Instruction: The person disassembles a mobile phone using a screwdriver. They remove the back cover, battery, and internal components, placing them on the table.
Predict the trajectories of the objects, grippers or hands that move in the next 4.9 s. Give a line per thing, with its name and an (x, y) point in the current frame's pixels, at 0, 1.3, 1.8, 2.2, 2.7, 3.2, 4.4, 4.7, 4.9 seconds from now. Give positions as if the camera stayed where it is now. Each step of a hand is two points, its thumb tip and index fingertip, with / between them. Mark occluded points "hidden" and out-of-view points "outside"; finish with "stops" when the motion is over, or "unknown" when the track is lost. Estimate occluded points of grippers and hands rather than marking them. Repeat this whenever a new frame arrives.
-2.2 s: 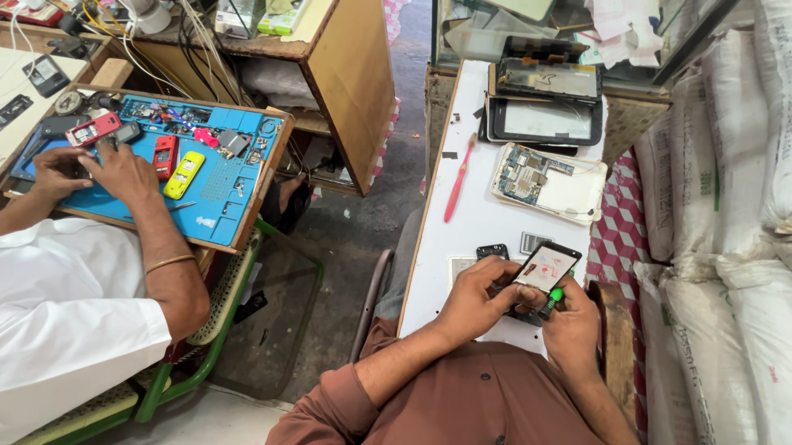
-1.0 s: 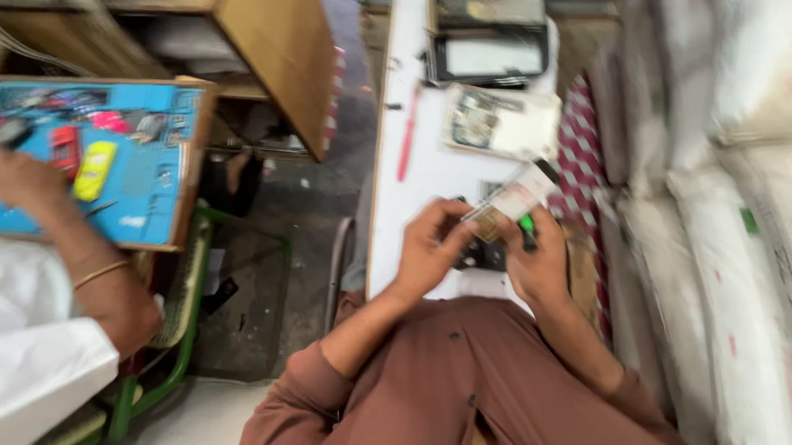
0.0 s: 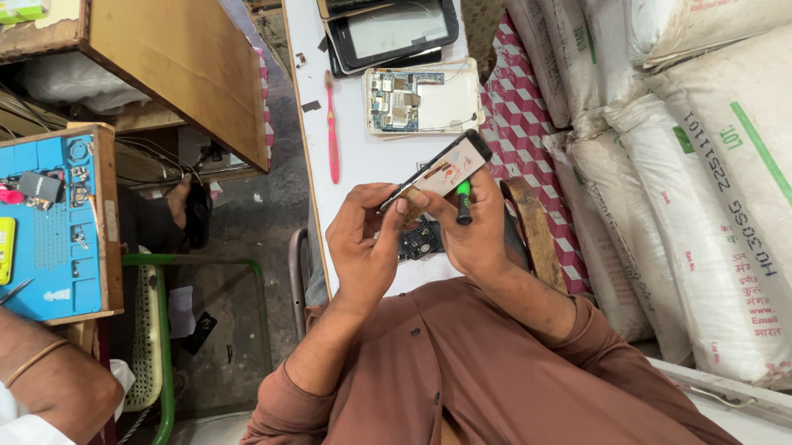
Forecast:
phone front housing with keypad: (436, 177) (410, 182) (395, 182) (413, 194) (443, 201) (420, 203) (439, 215) (436, 216) (434, 219)
small white-backed LCD screen: (449, 168) (464, 194) (490, 176) (477, 184) (454, 187) (426, 180) (444, 205) stops
green and black screwdriver: (463, 193) (494, 210) (495, 187) (476, 194) (461, 191) (446, 189) (478, 185) (482, 192) (482, 191)
left hand: (402, 202)/(395, 190) (392, 202)/(387, 210) (397, 198)/(383, 200) (416, 214)/(398, 213) (439, 230)/(425, 212) (417, 211)/(399, 221) (425, 225)/(412, 227) (424, 226)/(419, 206) (422, 227)/(418, 208)
right hand: (420, 196)/(437, 172) (476, 187)/(445, 172) (474, 177)/(471, 162) (443, 202)/(452, 166) (442, 196)/(434, 181) (418, 191)/(421, 192) (442, 195)/(450, 177) (443, 195)/(451, 185) (446, 195)/(449, 183)

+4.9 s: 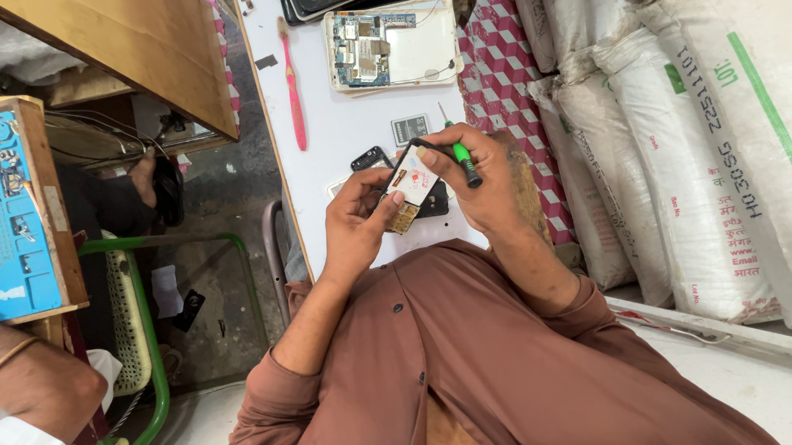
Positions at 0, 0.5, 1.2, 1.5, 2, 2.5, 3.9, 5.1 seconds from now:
phone front housing with keypad: (410, 187) (377, 164) (353, 121) stops
small white-backed LCD screen: (416, 176) (384, 151) (363, 118) (366, 118) (362, 112) stops
green and black screwdriver: (460, 152) (461, 153) (473, 156) (440, 170) (444, 178) (426, 187) (415, 181) (454, 164)
black phone inner frame: (376, 167) (376, 167) (376, 167) (376, 167) (376, 167) (378, 182) (369, 158) (357, 153)
left hand: (398, 196)/(393, 175) (364, 174)/(361, 155) (344, 122)/(335, 106) (347, 127)/(338, 111) (337, 178)/(322, 156) (363, 201)/(349, 154) (383, 179)/(369, 139) (346, 166)/(358, 136)
right hand: (422, 159)/(424, 146) (428, 151)/(430, 133) (440, 155)/(441, 142) (408, 192)/(409, 167) (409, 200)/(413, 172) (400, 221)/(397, 192) (390, 203)/(387, 171) (433, 168)/(426, 150)

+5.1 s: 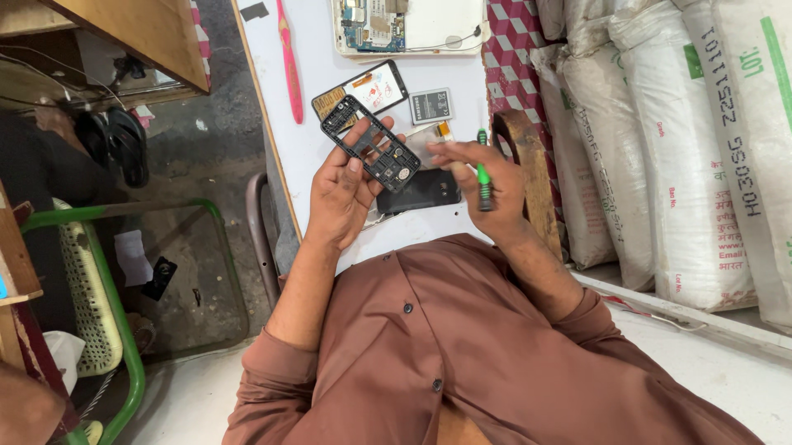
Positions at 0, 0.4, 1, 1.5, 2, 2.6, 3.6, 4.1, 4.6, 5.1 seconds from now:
green and black screwdriver: (483, 166) (478, 195) (458, 196) (458, 192) (440, 201) (447, 175) (431, 202) (427, 205) (444, 184) (428, 206)
right hand: (459, 169)/(451, 146) (466, 185)/(442, 173) (435, 182)/(426, 172) (436, 178)/(421, 169) (423, 192)/(417, 174) (428, 171)/(417, 160) (412, 190)/(402, 172) (410, 195)/(401, 176) (424, 176)/(411, 161) (409, 197)/(399, 178)

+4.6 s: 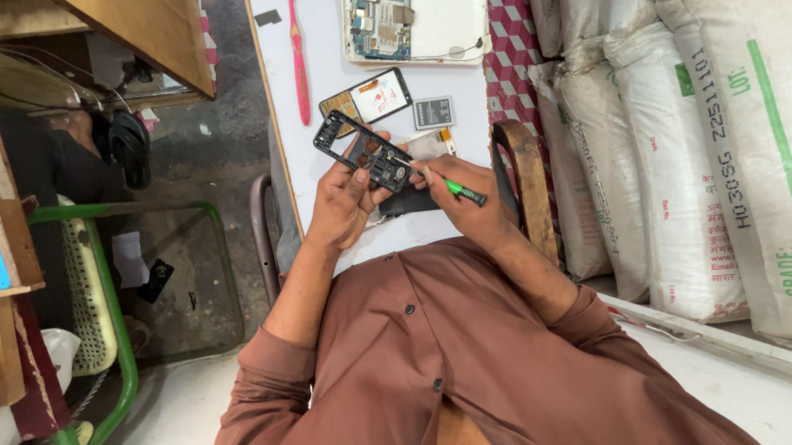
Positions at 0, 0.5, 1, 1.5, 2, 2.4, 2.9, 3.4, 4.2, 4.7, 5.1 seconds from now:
green and black screwdriver: (445, 184) (429, 205) (444, 190) (458, 190) (444, 204) (447, 199) (434, 186) (420, 177) (416, 173) stops
black phone inner frame: (364, 151) (361, 149) (365, 152) (370, 175) (363, 176) (364, 175) (374, 177) (369, 171) stops
left hand: (361, 167)/(374, 130) (360, 168)/(371, 129) (362, 166)/(368, 126) (369, 171)/(369, 146) (368, 172)/(362, 147) (366, 168)/(363, 147) (364, 157)/(385, 142) stops
right hand: (426, 177)/(413, 162) (411, 197)/(403, 177) (421, 180)/(411, 164) (438, 190)/(435, 175) (437, 207)/(432, 192) (442, 203)/(429, 168) (431, 190)/(421, 173) (422, 185)/(414, 173) (422, 186)/(407, 168) (427, 181)/(406, 167) (428, 182)/(409, 168)

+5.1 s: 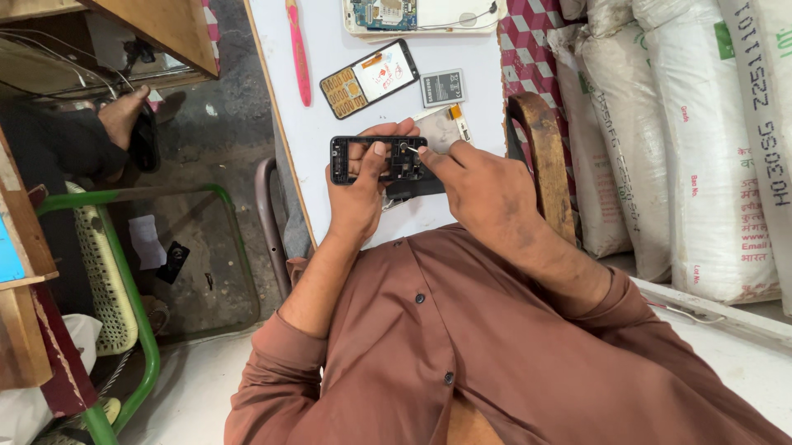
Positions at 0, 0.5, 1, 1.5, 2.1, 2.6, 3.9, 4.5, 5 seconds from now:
green and black screwdriver: (428, 157) (429, 160) (427, 154) (479, 160) (457, 216) (462, 227) (456, 205) (504, 126) (512, 121)
left hand: (379, 143)/(392, 126) (374, 143)/(388, 128) (377, 145)/(392, 130) (372, 144)/(386, 128) (358, 142)/(376, 124) (348, 163)/(372, 124) (396, 158)/(379, 124) stops
right hand: (441, 169)/(422, 154) (438, 167)/(422, 155) (446, 160)/(420, 153) (455, 170)/(458, 150) (460, 217)/(449, 204) (462, 220)/(449, 210) (453, 213)/(447, 197) (483, 126)/(492, 123) (490, 119)/(493, 115)

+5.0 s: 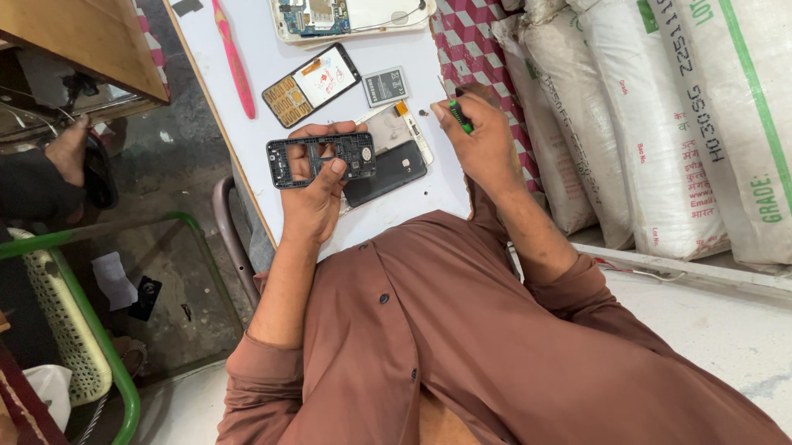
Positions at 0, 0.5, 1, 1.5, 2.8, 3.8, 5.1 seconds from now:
green and black screwdriver: (455, 110) (451, 124) (422, 175) (417, 156) (393, 118) (361, 156) (364, 157)
black phone inner frame: (322, 159) (320, 158) (318, 157) (325, 170) (346, 174) (353, 160) (358, 155)
left hand: (343, 160)/(325, 129) (341, 162)/(323, 129) (345, 164)/(320, 131) (346, 189)/(321, 139) (310, 143)/(334, 103) (318, 150)/(330, 107) (334, 150)/(336, 111)
right hand: (434, 111)/(437, 107) (442, 128)/(435, 111) (411, 176)/(399, 155) (388, 170)/(392, 154) (395, 134)/(388, 92) (376, 173)/(356, 149) (375, 174)/(359, 148)

